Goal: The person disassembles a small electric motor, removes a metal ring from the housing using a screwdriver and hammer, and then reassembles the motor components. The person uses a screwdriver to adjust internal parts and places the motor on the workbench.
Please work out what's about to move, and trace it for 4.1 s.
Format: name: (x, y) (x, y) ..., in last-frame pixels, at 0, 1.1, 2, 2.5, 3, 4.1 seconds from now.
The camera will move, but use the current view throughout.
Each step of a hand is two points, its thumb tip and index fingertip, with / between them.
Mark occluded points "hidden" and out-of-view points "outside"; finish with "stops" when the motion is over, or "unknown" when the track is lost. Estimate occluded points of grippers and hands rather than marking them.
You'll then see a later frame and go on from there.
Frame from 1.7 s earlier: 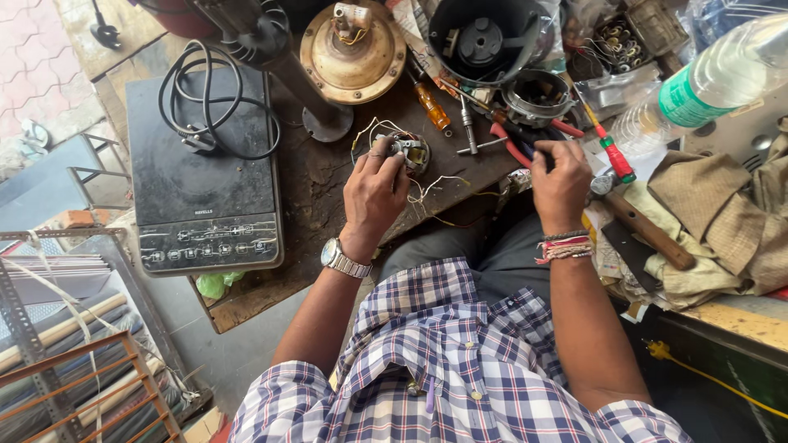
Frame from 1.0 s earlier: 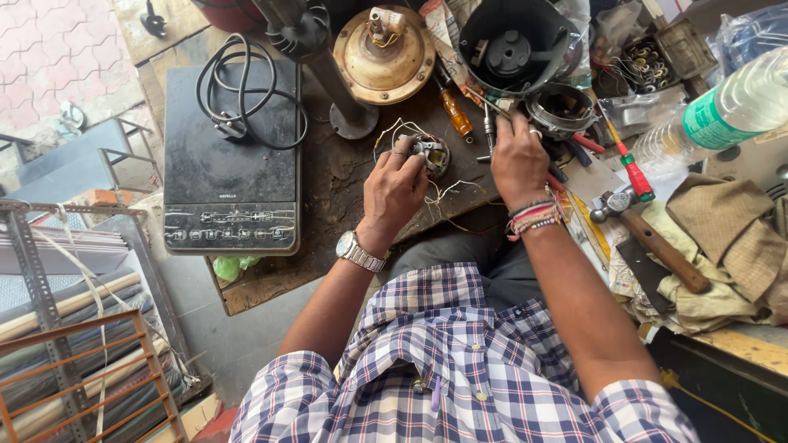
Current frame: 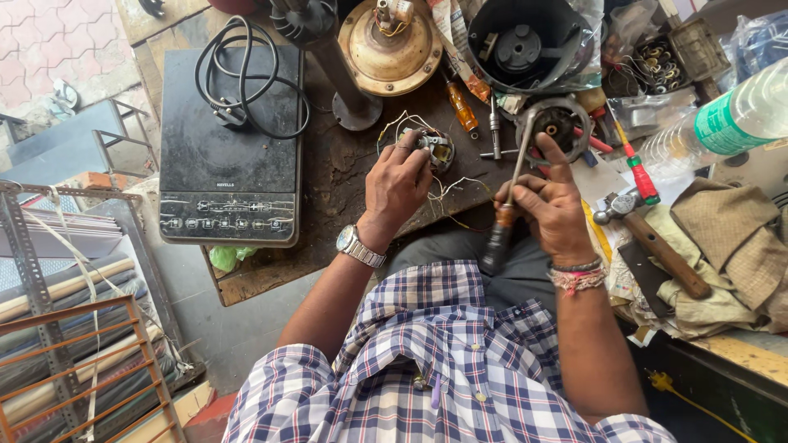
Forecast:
screwdriver with black and amber handle: (510, 197) (523, 271) (533, 217) (507, 182) (496, 180) (472, 156)
left hand: (427, 162)/(427, 153) (427, 165)/(428, 153) (456, 172)/(426, 148) (448, 159)/(427, 149) stops
right hand: (523, 188)/(537, 140) (530, 271)/(525, 260) (505, 202)/(509, 194) (476, 171)/(478, 162) (470, 174)/(468, 163) (455, 165)/(452, 158)

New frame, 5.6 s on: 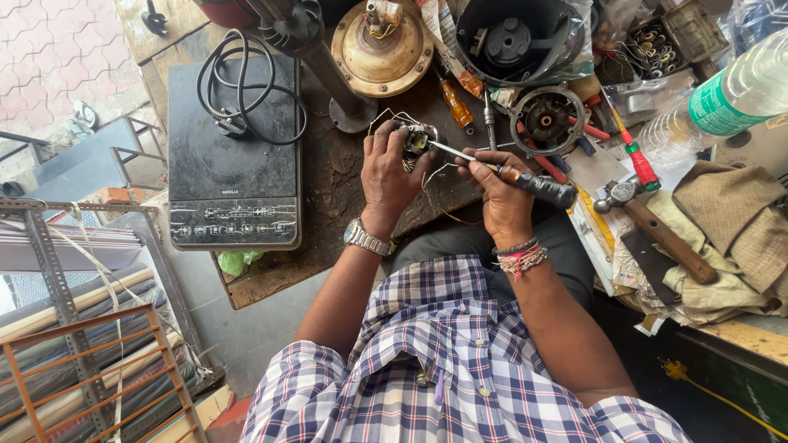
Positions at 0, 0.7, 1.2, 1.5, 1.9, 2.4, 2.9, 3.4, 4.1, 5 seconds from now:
small electric motor with wires: (417, 140) (416, 135) (417, 135) (417, 134) (416, 129) (413, 129) (411, 127) (406, 123) (406, 123) (416, 127)
screwdriver with black and amber handle: (502, 171) (496, 195) (484, 251) (472, 265) (487, 208) (473, 177) (475, 173) (470, 177) (469, 186) (493, 180)
left hand: (430, 154)/(405, 128) (429, 145)/(406, 123) (430, 146)/(407, 123) (429, 146)/(407, 117) (428, 140)/(407, 107) (427, 139)/(406, 104) (428, 140)/(413, 108) (428, 144)/(422, 116) (426, 142)/(424, 115) (427, 141)/(409, 108)
right hand: (476, 163)/(480, 156) (479, 190)/(476, 175) (494, 267)/(475, 252) (471, 306)/(471, 264) (483, 239)/(491, 213) (481, 199)/(486, 175) (484, 201)/(484, 174) (474, 204)/(474, 176) (471, 207)/(470, 182) (493, 202)/(502, 179)

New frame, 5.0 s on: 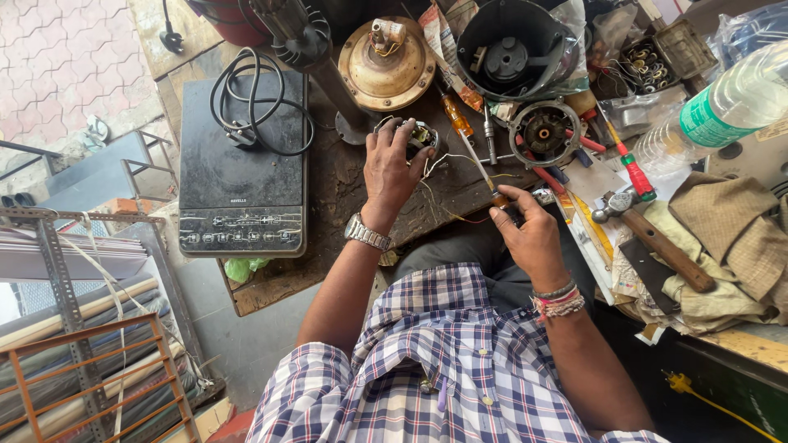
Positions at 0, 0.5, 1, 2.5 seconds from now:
small electric motor with wires: (419, 138) (431, 155) stops
screwdriver with black and amber handle: (492, 190) (485, 176) (457, 159) (454, 156)
left hand: (429, 152)/(412, 120) (440, 176)/(431, 146) (442, 179)/(438, 146) (437, 180)/(437, 146)
right hand: (492, 211)/(501, 188) (492, 199)/(496, 172) (457, 173)/(463, 150) (451, 165)/(453, 171)

